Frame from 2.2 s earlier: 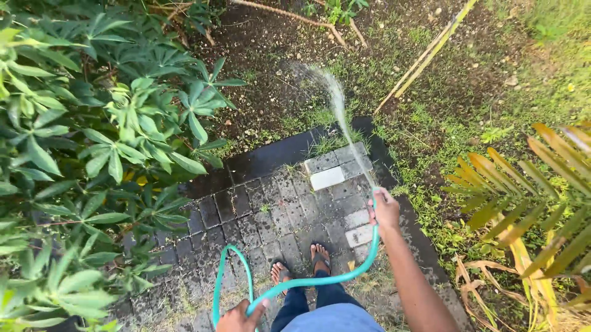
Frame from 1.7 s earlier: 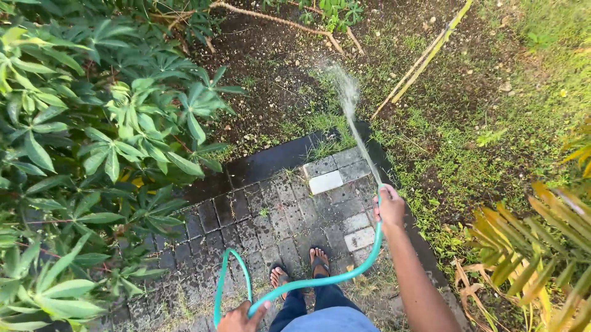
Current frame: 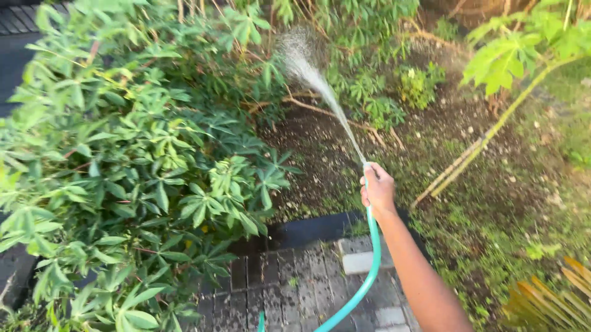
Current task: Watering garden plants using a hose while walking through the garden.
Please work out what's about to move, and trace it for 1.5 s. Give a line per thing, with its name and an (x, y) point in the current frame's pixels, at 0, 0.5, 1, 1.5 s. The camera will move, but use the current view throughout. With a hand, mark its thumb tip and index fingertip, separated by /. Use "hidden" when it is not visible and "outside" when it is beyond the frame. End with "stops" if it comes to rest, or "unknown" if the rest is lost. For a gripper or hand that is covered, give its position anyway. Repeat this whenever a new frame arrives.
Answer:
green garden hose: (362, 291) (315, 290) (298, 304) outside
right hand: (365, 169)/(360, 167) (286, 146)/(282, 147) (220, 185)/(218, 181) (239, 228)/(238, 225)

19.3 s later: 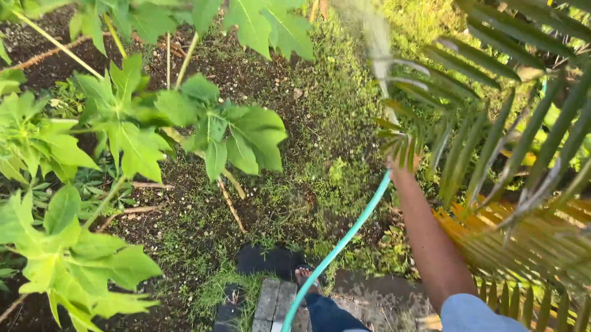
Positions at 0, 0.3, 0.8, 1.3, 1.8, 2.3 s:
green garden hose: (334, 252) (344, 291) outside outside outside outside
right hand: (407, 143)/(406, 139) (411, 181)/(409, 179) (431, 284)/(427, 284) (390, 318)/(389, 318) outside outside

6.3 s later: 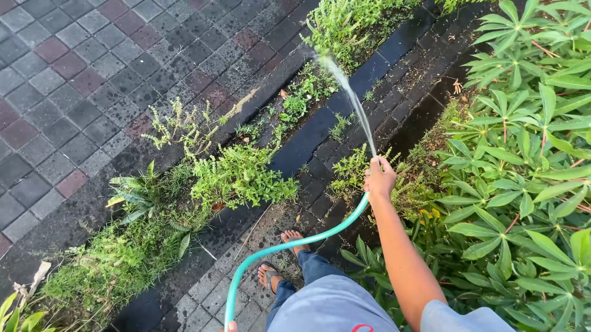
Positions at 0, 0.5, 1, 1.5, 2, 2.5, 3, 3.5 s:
green garden hose: (300, 243) (309, 237) (314, 228) (303, 265) (276, 313) outside outside outside
right hand: (372, 161)/(372, 158) (392, 156)/(389, 155) (415, 151)/(411, 151) (343, 166)/(341, 166) (276, 209)/(274, 209) (284, 249)/(283, 251) (301, 239)/(300, 240) (295, 236)/(293, 235)

